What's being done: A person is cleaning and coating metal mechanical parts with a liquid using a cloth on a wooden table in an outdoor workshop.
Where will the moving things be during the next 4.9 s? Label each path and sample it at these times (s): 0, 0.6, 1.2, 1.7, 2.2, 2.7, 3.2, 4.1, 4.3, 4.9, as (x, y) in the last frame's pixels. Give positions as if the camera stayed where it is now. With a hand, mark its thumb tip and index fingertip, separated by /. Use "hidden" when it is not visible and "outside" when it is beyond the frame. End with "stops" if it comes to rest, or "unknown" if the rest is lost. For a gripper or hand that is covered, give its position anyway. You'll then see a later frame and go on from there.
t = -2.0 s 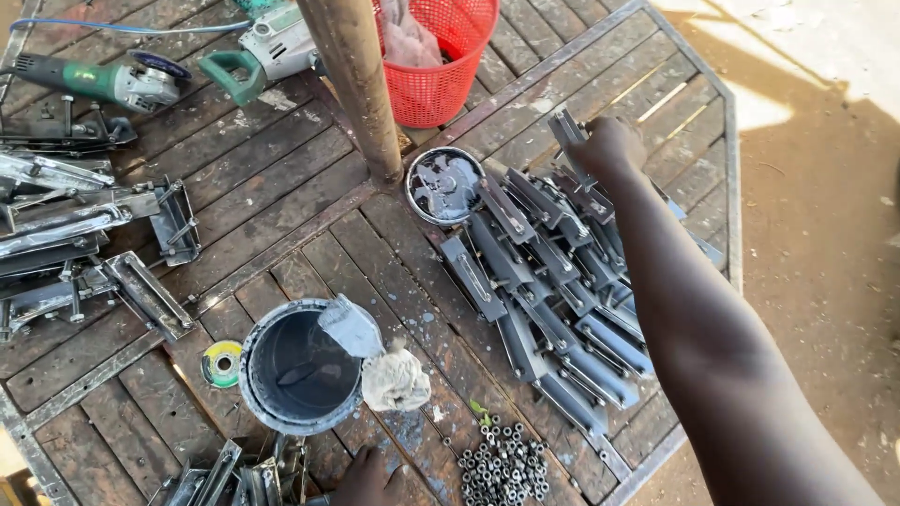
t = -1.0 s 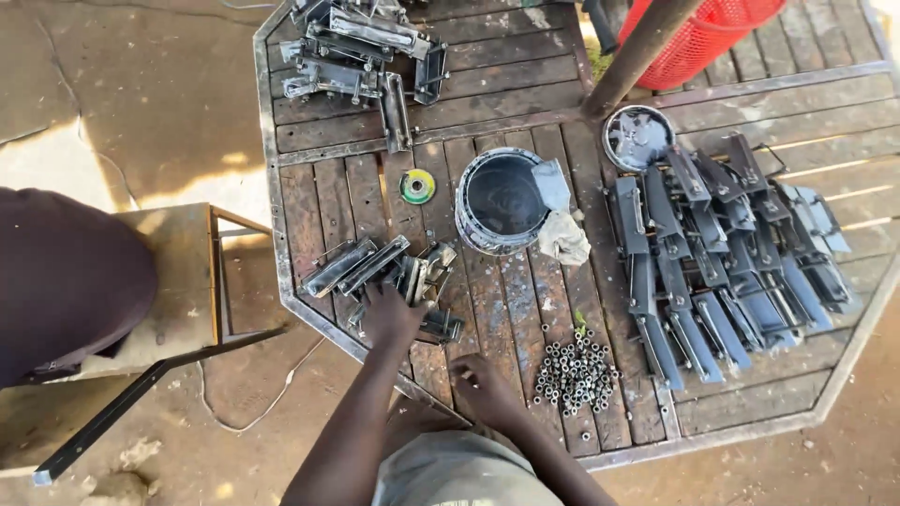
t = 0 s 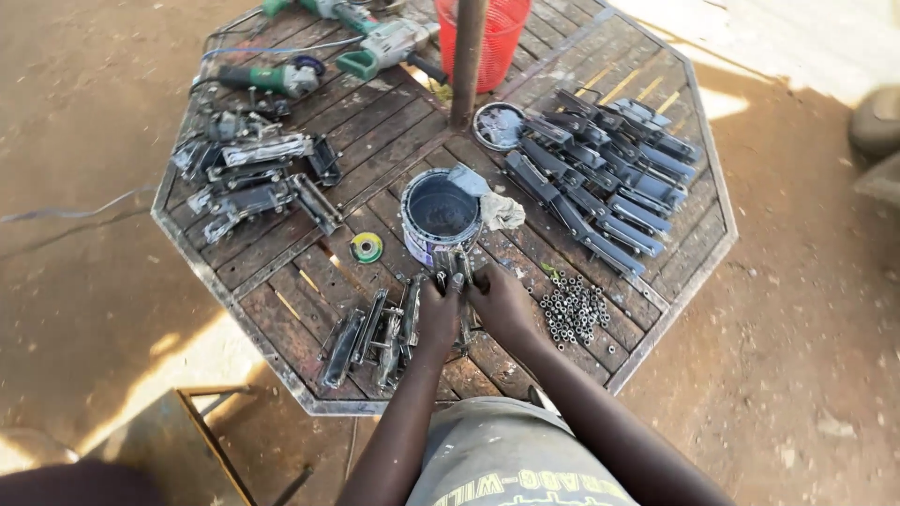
steel angle bracket with two holes: (451, 274) (463, 268) (457, 300) (497, 286) (480, 262) (390, 244) (361, 212) (369, 217) (376, 217) (393, 220)
paintbrush with rag-wrapped handle: (489, 200) (489, 200) (489, 200) (489, 200) (489, 200) (491, 199) (459, 178) (462, 174) (480, 181) (499, 201)
left hand: (456, 273)/(448, 281) (453, 276)/(455, 274) (446, 290)/(443, 291) (491, 297)/(493, 307) (468, 292)/(466, 304) (400, 263)/(395, 271) (364, 241)/(368, 250) (352, 246)/(360, 253) (360, 243)/(368, 251) (378, 249)/(383, 252)
right hand: (469, 289)/(477, 285) (462, 296)/(480, 280) (490, 303)/(505, 285) (509, 266)/(508, 265) (503, 235)/(495, 248) (501, 203)/(499, 208) (464, 185)/(468, 176) (463, 170)/(470, 171) (482, 173)/(488, 177) (495, 199)/(509, 203)

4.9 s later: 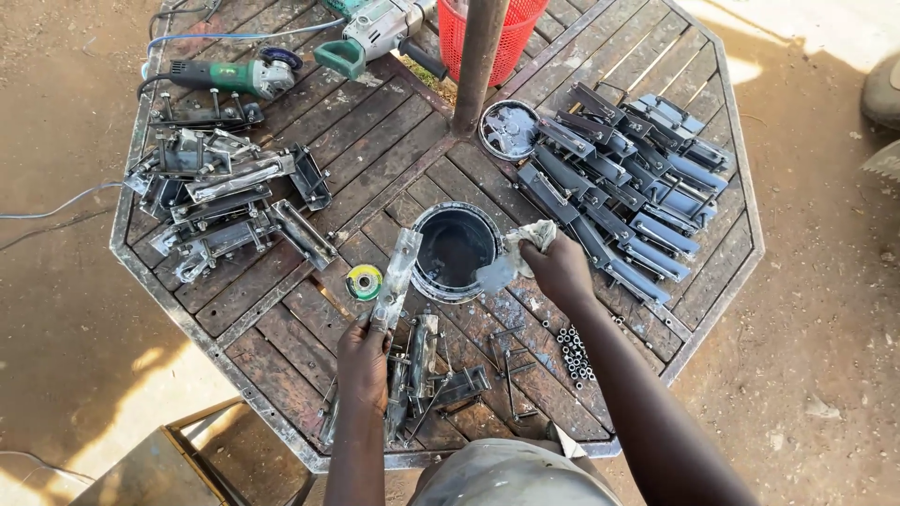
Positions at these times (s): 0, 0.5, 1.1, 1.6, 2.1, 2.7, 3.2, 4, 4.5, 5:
steel angle bracket with two holes: (397, 280) (414, 283) (458, 278) (467, 268) (463, 274) (469, 271) (421, 278) (356, 283) (363, 270) (378, 274)
paintbrush with rag-wrapped handle: (519, 253) (498, 275) (548, 233) (572, 224) (567, 240) (521, 306) (572, 250) (442, 240) (504, 227) (486, 260)
left hand: (381, 317)/(386, 317) (389, 320)/(397, 321) (412, 309)/(417, 298) (408, 302)/(426, 299) (415, 308)/(416, 290) (434, 303)/(435, 287) (413, 327)/(416, 320) (335, 327)/(340, 322) (338, 310)/(343, 307) (347, 312)/(352, 307)
right hand: (515, 253)/(529, 253) (506, 293)/(505, 270) (553, 223)/(553, 225) (577, 235)/(582, 221) (568, 244)/(565, 241) (521, 321)/(525, 311) (573, 248)/(580, 235) (450, 252)/(446, 240) (507, 225)/(505, 217) (496, 275)/(497, 257)

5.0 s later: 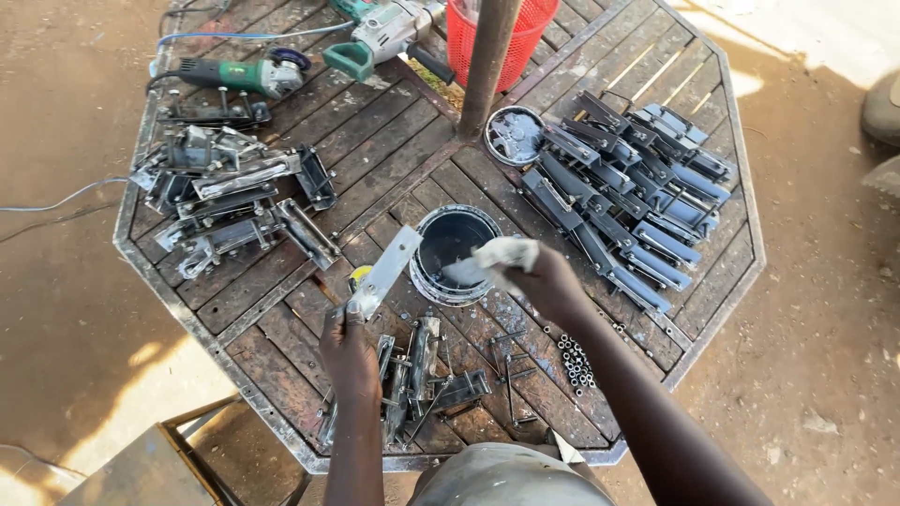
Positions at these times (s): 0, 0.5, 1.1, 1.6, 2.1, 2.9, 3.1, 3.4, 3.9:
steel angle bracket with two holes: (384, 273) (456, 267) (454, 258) (453, 261) (446, 259) (450, 259) (452, 265) (459, 259) (468, 251)
paintbrush with rag-wrapped handle: (492, 261) (515, 245) (558, 218) (569, 210) (558, 219) (544, 217) (562, 213) (552, 223) (557, 247)
left hand: (352, 310)/(356, 305) (426, 284)/(432, 275) (414, 280)/(423, 275) (407, 288)/(414, 283) (410, 284)/(416, 273) (413, 285)/(421, 288) (414, 290)/(415, 297) (424, 280)/(432, 283) (427, 288)/(433, 286)
right hand: (501, 277)/(503, 259) (528, 238)/(527, 226) (566, 212)/(568, 205) (574, 202)/(578, 196) (557, 210)/(562, 205) (546, 215)/(549, 204) (565, 208)/(569, 192) (566, 221)/(565, 205) (560, 255)/(565, 237)

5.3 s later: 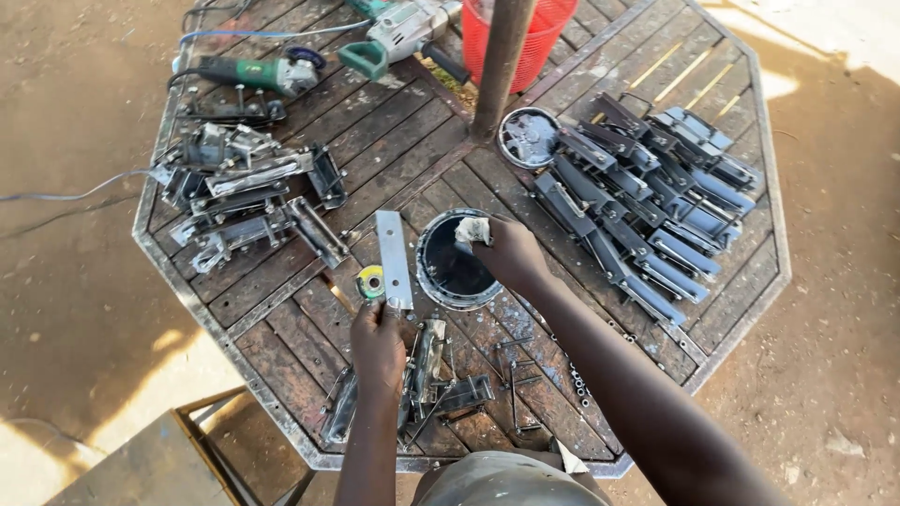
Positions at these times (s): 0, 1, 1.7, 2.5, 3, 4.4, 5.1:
steel angle bracket with two holes: (394, 260) (460, 243) (474, 238) (458, 252) (467, 256) (473, 260) (482, 262)
paintbrush with rag-wrapped handle: (471, 235) (538, 245) (545, 234) (574, 187) (569, 212) (604, 192) (620, 212)
left hand: (389, 305)/(394, 304) (436, 283)/(440, 287) (445, 278)/(448, 287) (429, 292)/(425, 301) (434, 301)/(429, 309) (438, 313)/(438, 295) (452, 294)/(461, 299)
right hand: (480, 244)/(484, 233) (553, 230)/(548, 212) (557, 220)/(553, 206) (577, 192)/(585, 176) (585, 201)/(585, 200) (610, 196)/(611, 178) (625, 208)/(632, 194)

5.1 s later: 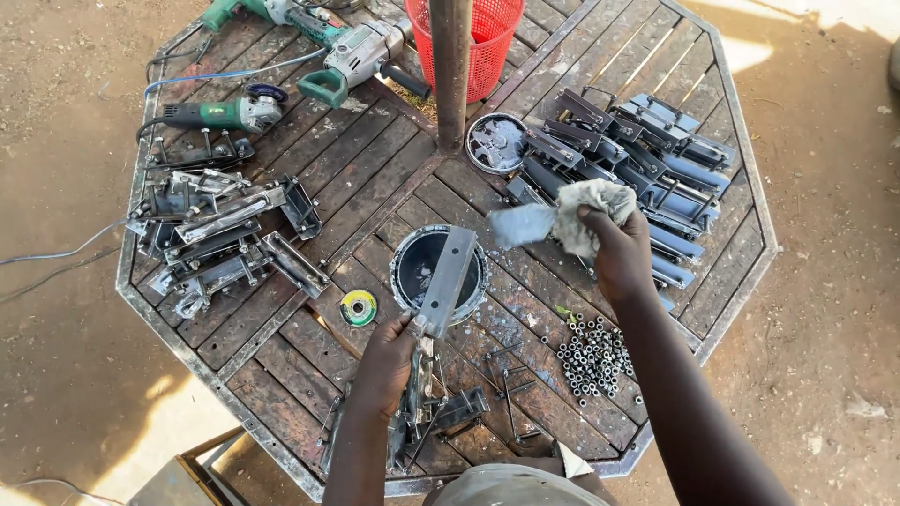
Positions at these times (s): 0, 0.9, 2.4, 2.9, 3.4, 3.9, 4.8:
steel angle bracket with two holes: (447, 281) (463, 294) (458, 287) (456, 272) (467, 274) (476, 281) (469, 285)
paintbrush with rag-wrapped handle: (570, 219) (554, 220) (570, 275) (496, 352) (536, 310) (533, 280) (567, 259)
left hand: (420, 317)/(431, 320) (431, 318)/(439, 332) (411, 324)/(422, 313) (413, 307)/(421, 302) (418, 315)/(427, 306) (426, 316)/(433, 309) (419, 317)/(422, 304)
right hand: (574, 215)/(579, 200) (564, 218)/(566, 204) (570, 306)/(573, 273) (557, 379)/(495, 359) (522, 307)/(514, 303) (530, 273)/(527, 268) (568, 241)/(562, 235)

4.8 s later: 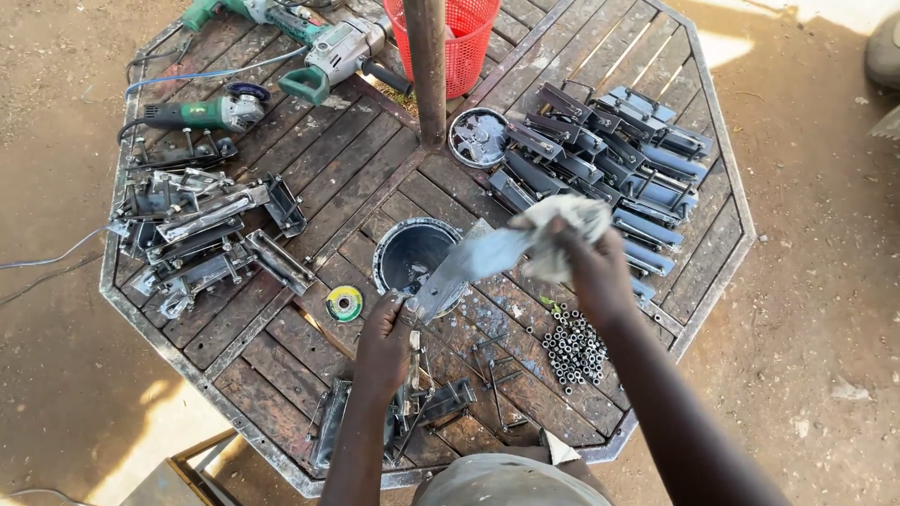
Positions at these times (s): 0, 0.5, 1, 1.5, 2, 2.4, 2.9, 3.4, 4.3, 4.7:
steel angle bracket with two holes: (450, 273) (439, 282) (437, 302) (431, 301) (436, 298) (344, 298) (309, 300) (356, 279) (417, 273) (429, 271)
paintbrush with rag-wrapped handle: (541, 242) (559, 267) (495, 299) (493, 295) (472, 308) (456, 249) (424, 253) (470, 251) (472, 253) (510, 244)
left hand: (401, 305)/(404, 293) (407, 310)/(421, 317) (448, 323)/(439, 329) (422, 312)/(420, 341) (418, 328)/(430, 342) (323, 340)/(331, 347) (292, 347)/(294, 341) (325, 319)/(338, 321) (371, 304)/(384, 300) (377, 298)/(391, 299)
right hand: (541, 224)/(536, 219) (551, 277)/(552, 259) (462, 329)/(461, 314) (465, 327)/(467, 305) (446, 331)/(449, 335) (454, 251)/(463, 251) (420, 260)/(422, 230) (473, 245)/(474, 249) (476, 243)/(477, 239) (516, 231)/(517, 230)

